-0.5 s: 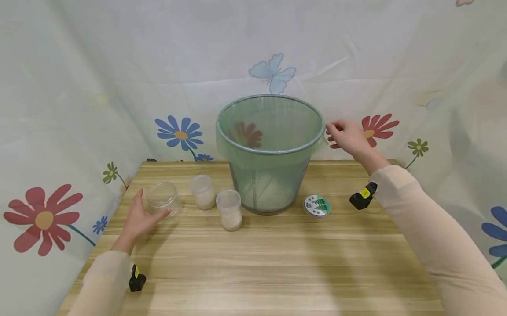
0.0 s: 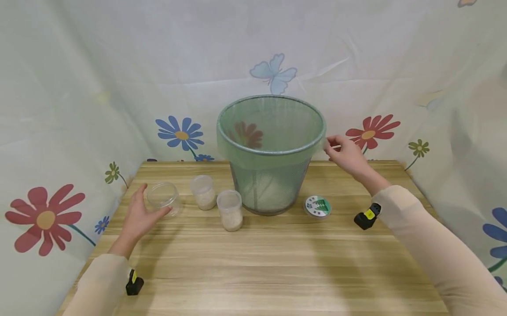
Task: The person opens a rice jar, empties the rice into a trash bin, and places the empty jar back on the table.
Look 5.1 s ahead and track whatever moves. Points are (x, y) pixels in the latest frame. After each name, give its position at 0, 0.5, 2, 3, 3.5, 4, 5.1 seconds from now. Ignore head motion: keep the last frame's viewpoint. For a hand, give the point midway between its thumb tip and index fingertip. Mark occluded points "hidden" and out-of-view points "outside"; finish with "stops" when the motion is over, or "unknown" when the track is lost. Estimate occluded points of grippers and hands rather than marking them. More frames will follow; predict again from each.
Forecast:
left hand: (165, 193) (180, 190) (209, 192) (210, 195) (210, 195) (209, 194) (208, 201)
right hand: (325, 144) (323, 159) (297, 188) (285, 195) (279, 196) stops

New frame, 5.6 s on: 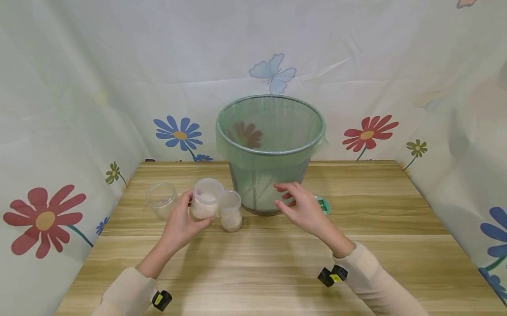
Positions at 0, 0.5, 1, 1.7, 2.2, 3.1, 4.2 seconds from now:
small clear plastic rice jar: (206, 202) (218, 205) (237, 206) (253, 207) (259, 208) (262, 206) (267, 206)
clear plastic jar lid: (209, 190) (222, 192) (246, 196) (268, 199) (274, 200) (279, 200) (283, 201)
left hand: (211, 204) (223, 207) (241, 209) (254, 208) (261, 209) (263, 208) (268, 206)

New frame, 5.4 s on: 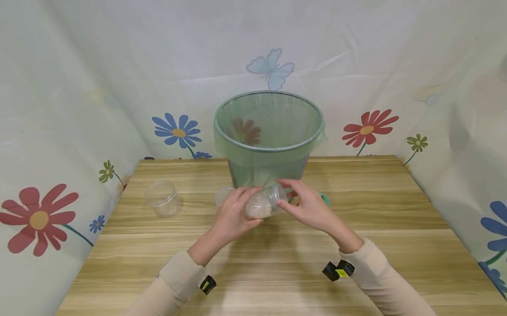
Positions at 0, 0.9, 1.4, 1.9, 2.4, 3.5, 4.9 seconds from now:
small clear plastic rice jar: (262, 203) (264, 204) (264, 204) (264, 204) (263, 205) (263, 201) (251, 199)
clear plastic jar lid: (279, 197) (281, 198) (281, 199) (282, 198) (282, 199) (293, 199) (322, 202)
left hand: (264, 203) (266, 205) (266, 205) (266, 205) (264, 206) (262, 203) (252, 201)
right hand: (280, 192) (280, 196) (280, 199) (281, 193) (280, 197) (290, 196) (318, 199)

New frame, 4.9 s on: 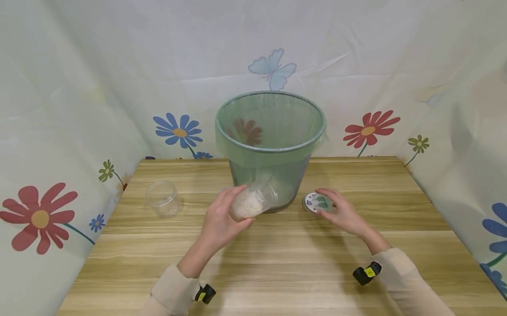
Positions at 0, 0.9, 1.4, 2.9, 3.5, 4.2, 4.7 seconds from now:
small clear plastic rice jar: (253, 200) (239, 196) (230, 195) (202, 181) (194, 165) (193, 134) (195, 119)
clear plastic jar lid: (323, 203) (342, 205) stops
left hand: (254, 202) (242, 200) (233, 198) (204, 184) (197, 170) (197, 139) (198, 125)
right hand: (319, 200) (337, 201) (339, 200) (339, 177) (343, 156) (338, 131) (334, 120)

